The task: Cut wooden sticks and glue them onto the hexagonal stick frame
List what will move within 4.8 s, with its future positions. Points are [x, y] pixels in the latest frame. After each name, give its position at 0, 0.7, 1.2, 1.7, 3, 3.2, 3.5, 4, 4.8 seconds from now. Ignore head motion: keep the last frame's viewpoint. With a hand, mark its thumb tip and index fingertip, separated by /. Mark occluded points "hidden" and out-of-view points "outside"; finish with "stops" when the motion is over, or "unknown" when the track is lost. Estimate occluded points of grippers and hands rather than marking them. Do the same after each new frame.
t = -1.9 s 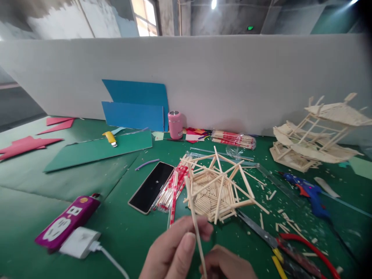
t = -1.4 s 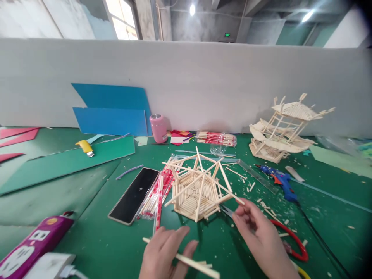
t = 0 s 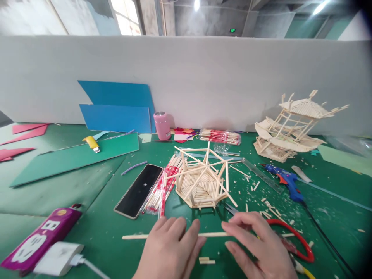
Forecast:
long wooden stick: [179, 236] [170, 204] [179, 220] [180, 205] [181, 199] stops
left hand: [199, 236]/[201, 226] [185, 206]/[188, 202] [176, 224]/[186, 216] [183, 206]/[184, 206] [186, 198]/[187, 189] [187, 197]/[186, 191] [187, 198]/[186, 190] [187, 198]/[190, 192] [190, 200]/[191, 199]
right hand: [233, 241]/[225, 228] [222, 205]/[214, 199] [234, 218]/[232, 202] [227, 209]/[228, 196] [222, 198]/[217, 194] stops

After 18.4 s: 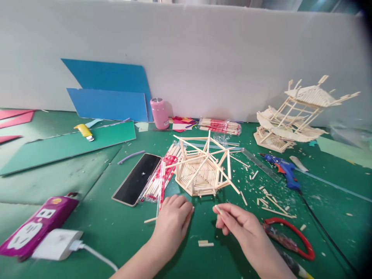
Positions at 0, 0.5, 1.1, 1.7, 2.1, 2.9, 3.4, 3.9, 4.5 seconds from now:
short wooden stick piece: [221, 215] [214, 228] [211, 219] [213, 205] [209, 192] [210, 184] stops
left hand: [192, 207]/[191, 217] [210, 214]/[218, 228] [214, 221]/[220, 232] [215, 211]/[215, 207] [213, 191]/[215, 197] [212, 182]/[213, 203] [211, 182]/[213, 205] [210, 182]/[213, 205] [210, 181]/[212, 202]
right hand: [220, 209]/[213, 214] [213, 215]/[209, 221] [226, 215]/[219, 213] [226, 201]/[223, 207] [220, 200]/[217, 194] [216, 198]/[213, 204] [221, 196]/[219, 200] [224, 188]/[227, 180] [222, 187]/[222, 182]

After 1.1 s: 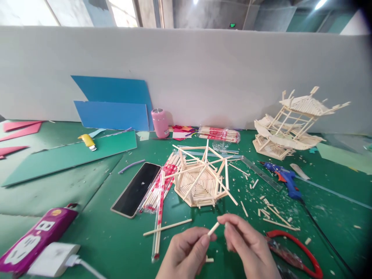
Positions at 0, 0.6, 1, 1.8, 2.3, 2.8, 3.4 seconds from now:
short wooden stick piece: [210, 232] [212, 217] [207, 203] [208, 194] stops
left hand: [213, 235]/[219, 246] [214, 223]/[214, 219] [211, 202]/[213, 209] [211, 192]/[211, 215] [209, 193]/[211, 216] [209, 192]/[212, 216] [208, 192]/[211, 213]
right hand: [225, 228]/[218, 225] [224, 213]/[222, 219] [219, 211]/[216, 206] [215, 209]/[212, 216] [220, 208]/[218, 212] [223, 199]/[226, 190] [221, 197]/[221, 192]

